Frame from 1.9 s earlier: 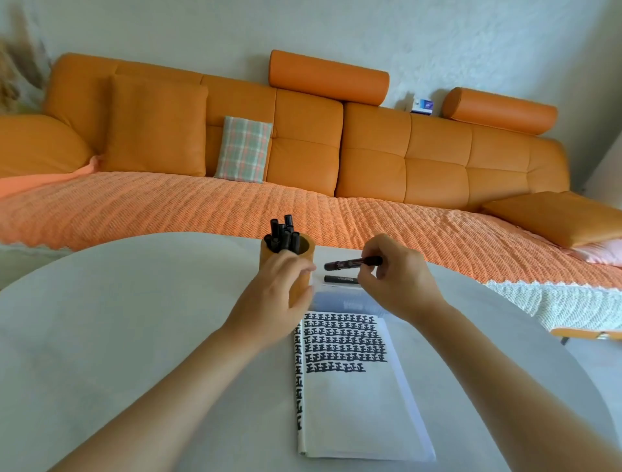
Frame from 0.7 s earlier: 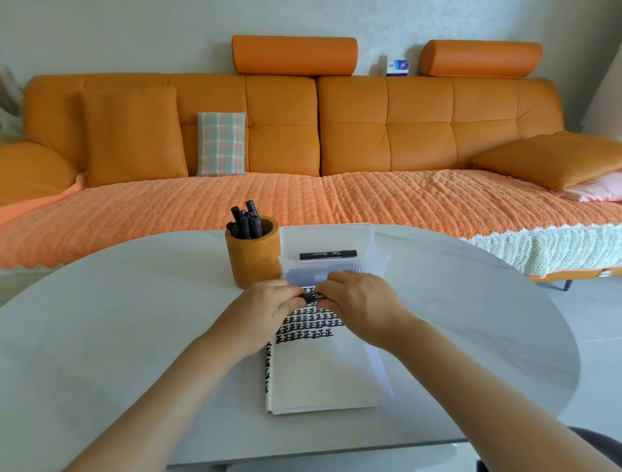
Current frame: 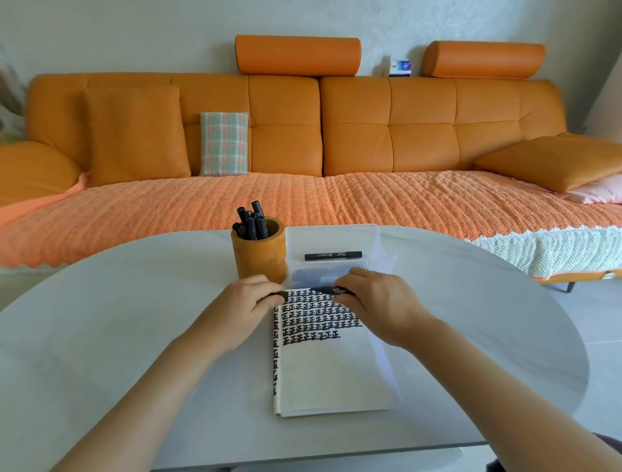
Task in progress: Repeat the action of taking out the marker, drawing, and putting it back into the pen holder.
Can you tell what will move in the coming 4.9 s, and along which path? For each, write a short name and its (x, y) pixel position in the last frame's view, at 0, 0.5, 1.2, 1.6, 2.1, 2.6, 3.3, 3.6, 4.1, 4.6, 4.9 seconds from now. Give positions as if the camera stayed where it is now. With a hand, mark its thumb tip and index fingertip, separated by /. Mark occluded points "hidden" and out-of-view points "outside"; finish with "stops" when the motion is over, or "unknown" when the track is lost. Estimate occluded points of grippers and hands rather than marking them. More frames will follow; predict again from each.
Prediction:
black marker: (338, 290) (347, 289) (381, 307) (381, 319) (380, 324) (382, 324) (384, 323) (381, 306) (342, 300) (325, 286) (310, 291)
black marker cap: (280, 295) (260, 307) (253, 296) (253, 296) (253, 296) (253, 296) (253, 296) (253, 296) (254, 294) (279, 286) (282, 293)
left hand: (281, 295)/(288, 295) (271, 305)/(272, 300) (338, 365)/(342, 352) (338, 365)/(343, 351) (339, 365)/(345, 349) (339, 365)/(345, 350) (339, 365)/(345, 350) (329, 342)/(336, 327) (255, 294)/(254, 286) (273, 290)/(280, 281) (278, 298)/(286, 286)
right hand: (336, 291)/(339, 293) (352, 294)/(338, 288) (362, 307)/(355, 303) (351, 325)/(363, 326) (354, 331)/(367, 330) (353, 332)/(366, 332) (354, 331)/(367, 331) (355, 306)/(348, 299) (342, 283)/(325, 291) (327, 285)/(317, 277) (323, 288)/(315, 282)

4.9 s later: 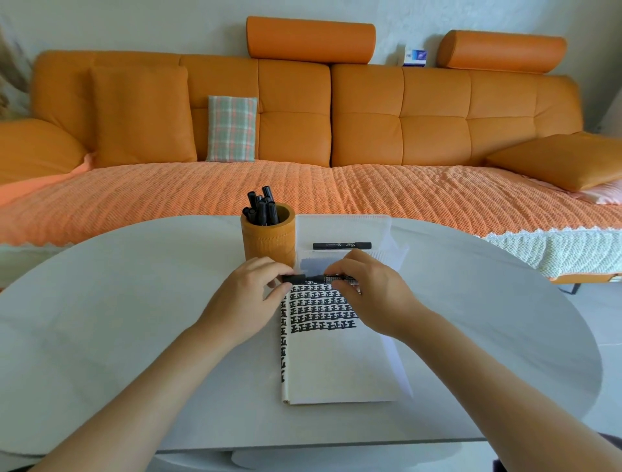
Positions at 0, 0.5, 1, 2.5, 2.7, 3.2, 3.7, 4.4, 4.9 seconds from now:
black marker: (342, 245) (342, 245) (342, 245) (342, 245) (342, 245) (330, 243) (345, 229) (344, 273) (324, 284)
black marker cap: hidden hidden hidden hidden hidden hidden (313, 223) (333, 270) (312, 282)
left hand: (288, 285)/(297, 274) (297, 286)/(304, 280) (301, 277)/(307, 268) (294, 206)/(287, 169) (290, 204)/(289, 192) (287, 199)/(287, 199) (326, 214)/(329, 199) (332, 276)/(333, 271) (311, 284)/(314, 278)
right hand: (334, 277)/(325, 270) (320, 291)/(312, 283) (317, 284)/(314, 294) (329, 219)/(313, 227) (344, 231)/(324, 238) (325, 242)/(319, 238) (362, 231)/(346, 218) (349, 269)/(342, 272) (330, 280)/(331, 285)

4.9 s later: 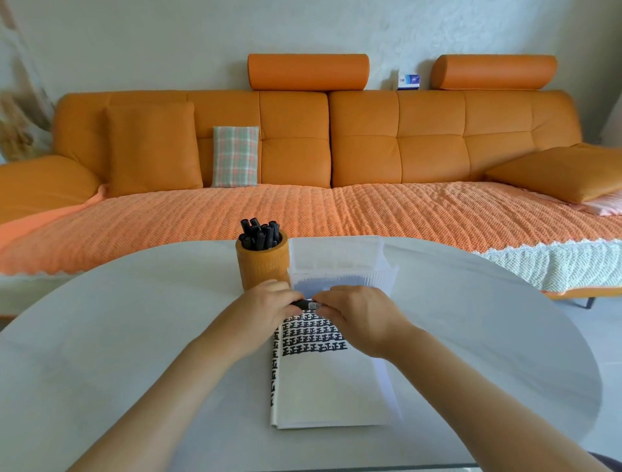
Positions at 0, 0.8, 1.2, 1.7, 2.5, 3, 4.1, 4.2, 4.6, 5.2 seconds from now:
black marker: (316, 306) (312, 310) (345, 300) (358, 293) (388, 330) (386, 337) (390, 337) (390, 337) (393, 325) (355, 315)
black marker cap: (300, 305) (298, 308) (256, 304) (258, 309) (261, 318) stops
left hand: (301, 307)/(305, 300) (298, 310)/(299, 306) (262, 303)/(267, 296) (275, 302)/(274, 294) (347, 388)/(349, 368) (348, 386)/(352, 365) (350, 387)/(353, 363) (350, 386)/(353, 363) (348, 381)/(353, 357) (270, 315)/(275, 305)
right hand: (318, 302)/(321, 307) (315, 307)/(332, 324) (344, 303)/(337, 298) (367, 298)/(350, 302) (356, 335)/(371, 338) (358, 340)/(373, 342) (358, 343)/(373, 346) (359, 344)/(374, 345) (361, 325)/(369, 327) (353, 306)/(334, 314)

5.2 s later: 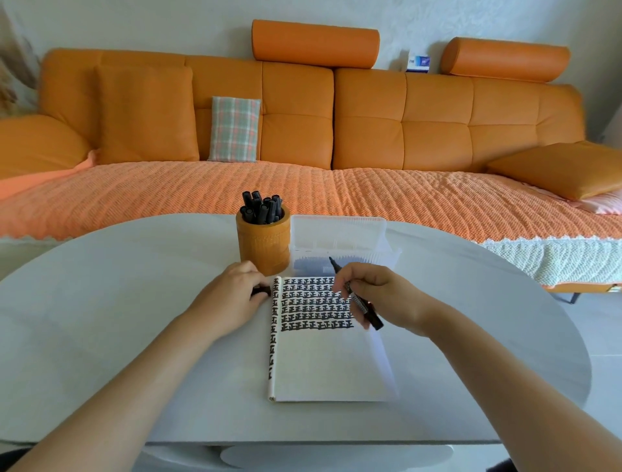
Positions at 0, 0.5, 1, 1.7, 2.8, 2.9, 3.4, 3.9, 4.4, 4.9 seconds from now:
black marker: (357, 295) (332, 279) (320, 289) (312, 284) (277, 197) (276, 198) hidden hidden hidden hidden
black marker cap: (260, 290) (283, 276) (296, 286) (296, 282) hidden hidden hidden hidden hidden hidden
left hand: (269, 290)/(274, 282) (290, 279)/(294, 272) (304, 287)/(309, 283) (303, 285)/(304, 281) (268, 225)/(243, 187) (274, 223)/(245, 180) (279, 211)/(263, 167) (285, 193)/(275, 157) (288, 198)/(291, 192) (295, 196)/(288, 182)
right hand: (355, 285)/(336, 292) (334, 280)/(327, 270) (326, 298)/(320, 281) (314, 284)/(307, 286) (278, 205)/(278, 204) (278, 207)/(278, 203) (281, 209)/(280, 185) (322, 239)/(312, 238) (323, 253)/(319, 258) (310, 230)/(307, 227)

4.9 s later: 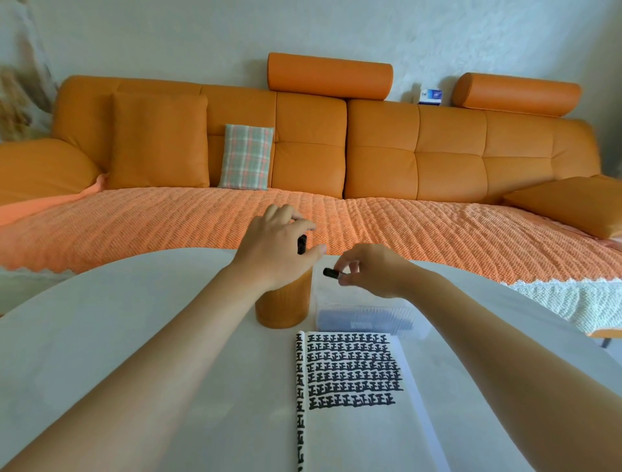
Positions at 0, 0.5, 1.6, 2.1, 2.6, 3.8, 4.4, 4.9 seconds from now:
black marker: (342, 275) (361, 268) (335, 345) (376, 339) (400, 360) (446, 391) stops
black marker cap: (331, 272) (331, 270) (316, 349) (271, 359) hidden (284, 344) stops
left hand: (325, 242)/(315, 224) (343, 266)/(352, 240) (313, 345)/(306, 367) (283, 354)/(283, 342) (322, 363)/(320, 348) (417, 463)/(413, 428) stops
right hand: (337, 278)/(334, 273) (375, 271)/(374, 266) (335, 344)/(338, 343) (379, 344)/(363, 339) (428, 366)/(384, 346) (406, 394)/(428, 400) (410, 394)/(433, 402) (408, 399)/(428, 403)

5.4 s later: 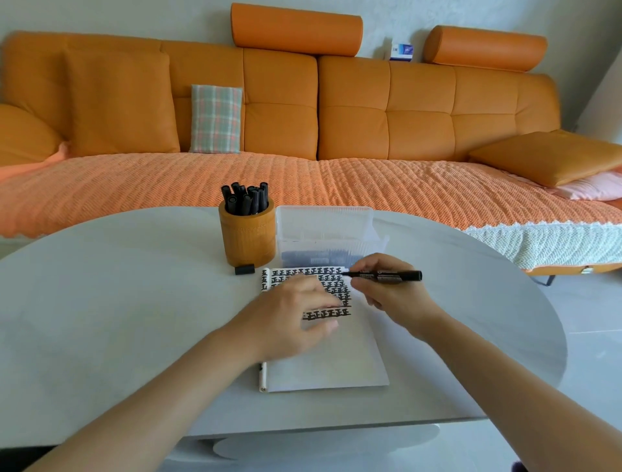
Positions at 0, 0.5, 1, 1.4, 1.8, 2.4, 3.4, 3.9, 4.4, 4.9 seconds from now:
black marker: (383, 275) (336, 279) (311, 262) (298, 265) (286, 268) (279, 265) (257, 185) hidden hidden hidden
black marker cap: (245, 270) (244, 270) (255, 265) (259, 267) (259, 268) hidden hidden hidden hidden hidden
left hand: (337, 317)/(343, 299) (244, 271)/(250, 262) (256, 272)/(262, 259) (261, 274)/(268, 263) (267, 267)/(275, 262) (273, 263)/(275, 258) (251, 197)/(243, 161) (269, 177)/(279, 164) (272, 186)/(275, 180) (280, 192)/(275, 175)
right hand: (354, 281)/(356, 276) (343, 263)/(311, 265) (313, 266)/(304, 257) (303, 266)/(295, 258) (290, 274)/(283, 263) (284, 262)/(275, 265) (254, 198)/(255, 193) (308, 227)/(300, 230) (292, 242)/(298, 246) (293, 224)/(291, 223)

